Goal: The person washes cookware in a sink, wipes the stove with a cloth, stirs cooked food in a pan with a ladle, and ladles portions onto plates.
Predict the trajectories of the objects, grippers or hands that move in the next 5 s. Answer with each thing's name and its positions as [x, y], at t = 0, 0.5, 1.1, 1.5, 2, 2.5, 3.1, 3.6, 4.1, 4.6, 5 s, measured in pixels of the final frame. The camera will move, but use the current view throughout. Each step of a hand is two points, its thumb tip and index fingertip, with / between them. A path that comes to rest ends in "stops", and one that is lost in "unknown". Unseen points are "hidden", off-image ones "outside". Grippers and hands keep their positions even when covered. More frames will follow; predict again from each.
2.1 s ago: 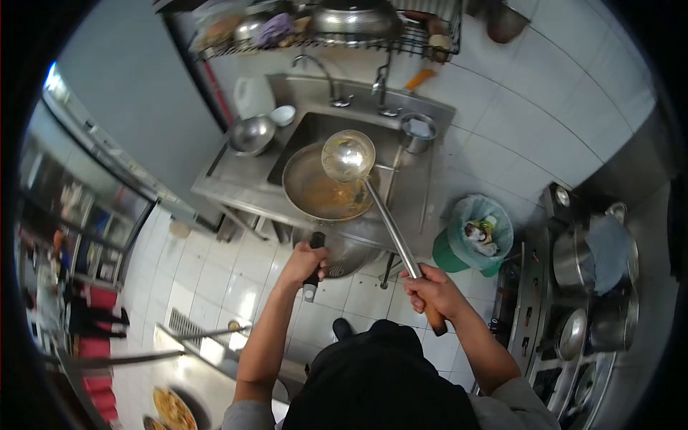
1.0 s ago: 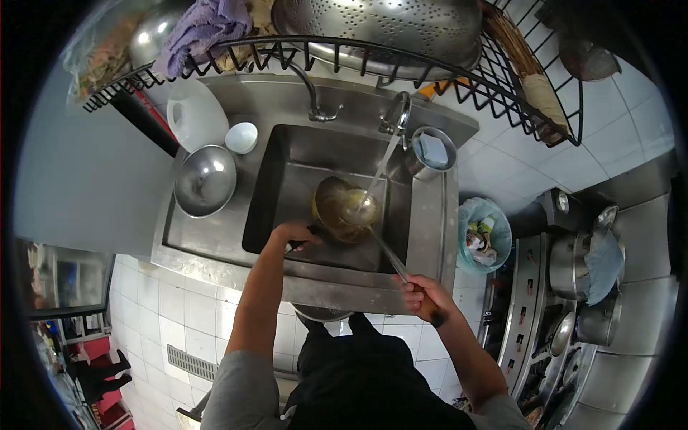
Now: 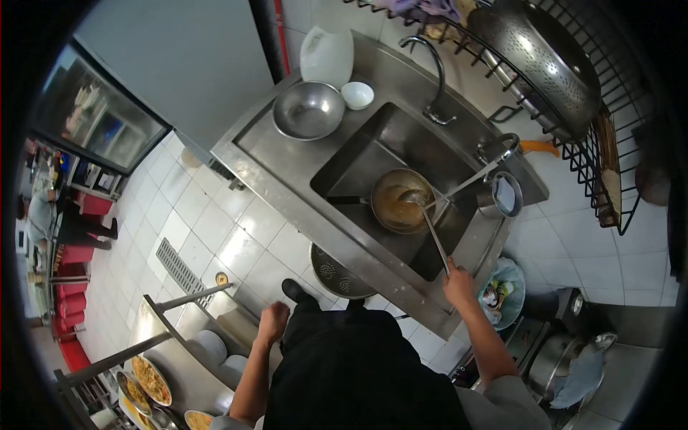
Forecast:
steel ladle with wooden handle: [434, 236] [395, 251] hidden hidden hidden hidden hidden hidden hidden hidden hidden
white plate of noodles with carrot strips: [152, 379] [152, 379] [152, 379] [152, 379] [151, 382] [152, 379] [116, 358] [91, 333] [76, 320] [64, 309] [55, 297]
white plate of noodles: [200, 421] [200, 421] [200, 421] [200, 421] [200, 421] [200, 421] outside [192, 420] [123, 399] [77, 359] [56, 333]
left hand: [286, 309]/[285, 310] [240, 327]/[240, 330] [208, 299]/[209, 302] [138, 300]/[143, 293] [148, 369]/[157, 367] [152, 362]/[158, 366] [212, 428]/[215, 426] [186, 404]/[200, 407] [120, 390]/[132, 395] [84, 364]/[86, 364] [63, 340]/[64, 339]
right hand: [446, 278]/[451, 260] [433, 290]/[441, 270] [377, 262]/[386, 266] [135, 241]/[141, 241] [116, 343]/[121, 345] [134, 363]/[140, 372] [97, 343]/[104, 349] [78, 318]/[83, 321] [68, 303]/[70, 306] [60, 296]/[60, 294] [54, 289]/[54, 286]

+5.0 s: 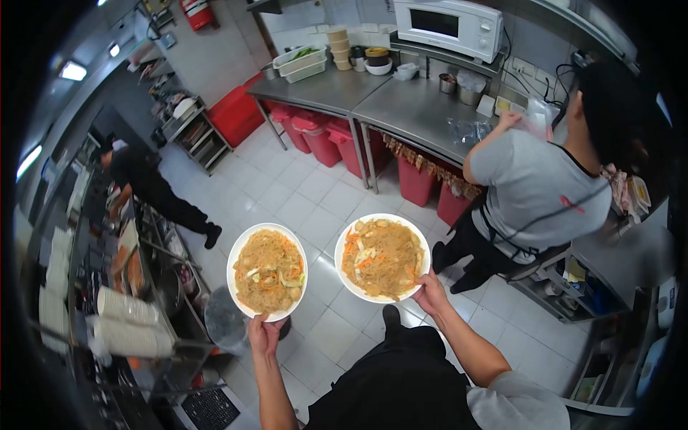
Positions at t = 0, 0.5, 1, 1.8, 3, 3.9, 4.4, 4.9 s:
white plate of noodles with carrot strips: [383, 258] [395, 139] [429, 112] [436, 111] hidden hidden hidden hidden
white plate of noodles: [268, 272] [319, 134] [378, 99] [392, 96] hidden hidden hidden hidden
left hand: [265, 315]/[267, 299] [309, 159]/[313, 157] [366, 112]/[369, 113] [364, 138]/[364, 146] outside outside unknown
right hand: [419, 282]/[417, 257] [411, 154]/[416, 145] [436, 124]/[444, 121] [365, 262]/[364, 270] [308, 394]/[310, 390] outside unknown

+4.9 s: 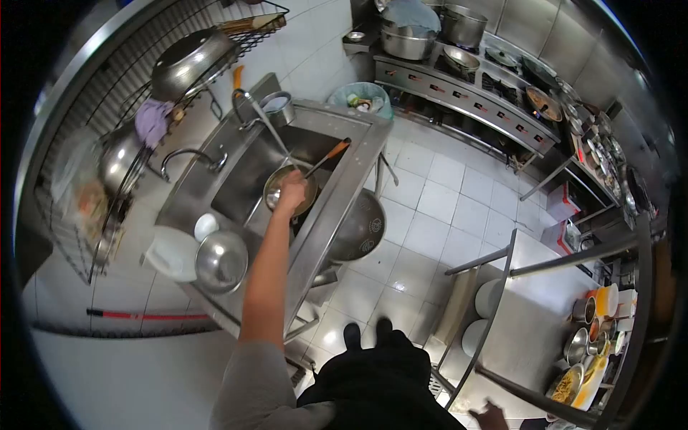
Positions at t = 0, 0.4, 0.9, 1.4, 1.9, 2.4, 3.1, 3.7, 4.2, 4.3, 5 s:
steel ladle with wooden handle: [317, 166] [308, 172] [314, 169] [324, 148] [329, 153] [347, 159] [424, 120] [511, 147] [544, 180] [555, 179] [587, 182]
left hand: [305, 184]/[300, 174] [327, 166]/[319, 156] [334, 177]/[334, 169] [266, 175]/[266, 178] [292, 140]/[293, 143] [256, 118]/[264, 128] [261, 139]/[257, 139] [422, 166]/[418, 160] [454, 141]/[451, 134] [468, 142]/[460, 142] [480, 157]/[476, 158]
right hand: [472, 413]/[485, 398] [434, 261]/[435, 252] [335, 164]/[340, 166] [370, 159]/[357, 148] [378, 168]/[371, 158] [390, 187]/[385, 174] [461, 154]/[458, 155] [510, 156]/[507, 158] [541, 184]/[537, 184] [553, 185]/[547, 184] [587, 189]/[586, 191]

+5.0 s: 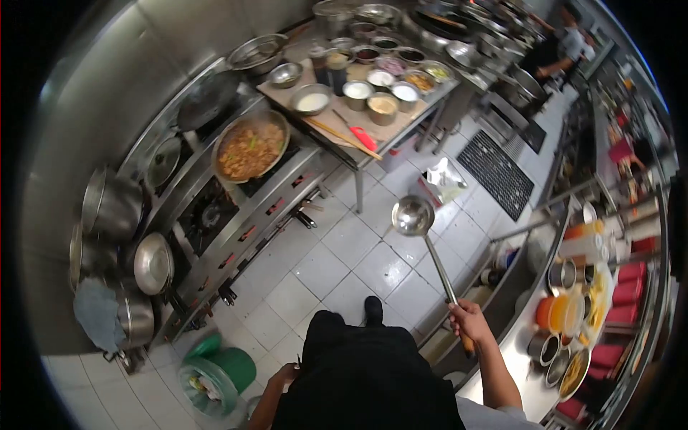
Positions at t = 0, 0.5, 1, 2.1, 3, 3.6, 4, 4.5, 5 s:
steel ladle with wooden handle: [439, 269] [320, 96] hidden hidden hidden hidden [320, 96] stops
yellow cloth: hidden hidden hidden hidden outside [297, 385] [295, 330] [247, 268] [225, 180]
left hand: [305, 371]/[303, 367] [296, 325]/[293, 329] [270, 327]/[272, 338] unknown
right hand: [450, 304]/[451, 311] [340, 128]/[339, 110] [329, 108]/[330, 99] [294, 380]/[290, 375] unknown

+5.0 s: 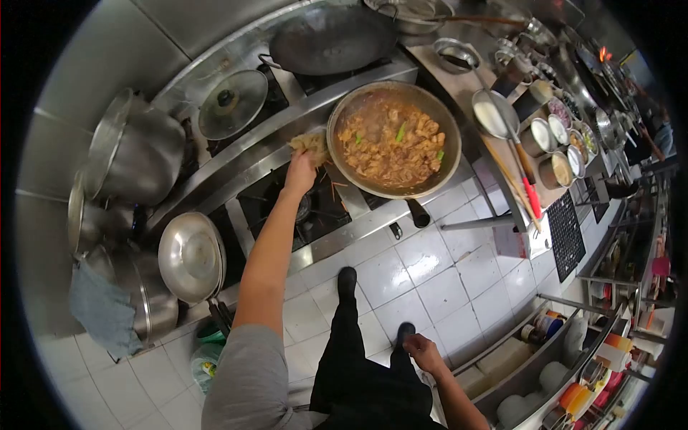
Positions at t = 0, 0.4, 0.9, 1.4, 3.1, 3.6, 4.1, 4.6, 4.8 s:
yellow cloth: [310, 147] [319, 153] [375, 214] [340, 191] [316, 369] [309, 377] [228, 148] [197, 197] [237, 161]
left hand: [310, 159]/[312, 146] [331, 174]/[334, 168] [364, 234]/[370, 229] [333, 204]/[329, 194] [322, 365]/[317, 354] [320, 359]/[326, 345] [216, 331]/[205, 326] [240, 327]/[237, 327] [232, 325]/[231, 325]
right hand: [406, 345]/[408, 341] [381, 295]/[377, 290] [388, 232]/[374, 230] [388, 255]/[379, 254] [254, 399]/[239, 380] [336, 366]/[325, 349] [270, 169]/[263, 151] [218, 209]/[218, 208] [257, 176]/[260, 173]

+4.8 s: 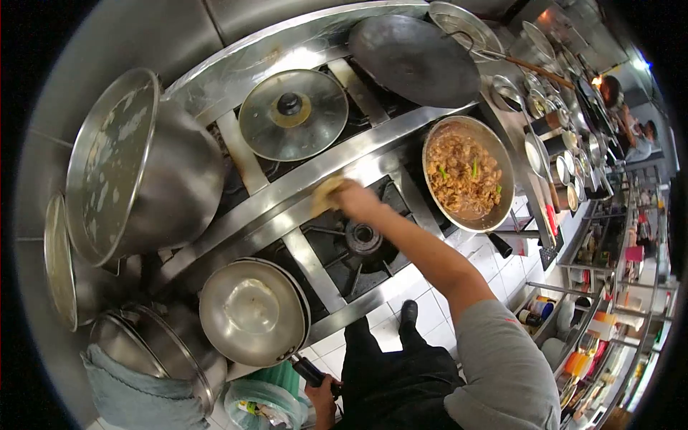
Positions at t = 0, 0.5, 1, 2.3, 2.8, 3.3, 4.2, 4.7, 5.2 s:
steel ladle with wooden handle: [539, 148] [539, 148] [539, 148] [538, 144] [548, 180] [519, 205] [545, 180] [536, 226] [560, 219]
yellow cloth: [328, 195] [409, 200] [446, 256] [574, 238] stops
left hand: [330, 376]/[327, 375] [314, 383]/[309, 380] [274, 383]/[266, 378] [509, 255]/[500, 259] [505, 236]/[503, 248] [502, 237]/[498, 244] stops
right hand: [332, 207]/[330, 201] [412, 216]/[412, 208] [431, 275]/[433, 264] [548, 184]/[551, 164] [566, 221]/[566, 203] [551, 230]/[545, 212] [566, 216]/[563, 200] [547, 252]/[539, 247] [572, 266]/[573, 245]

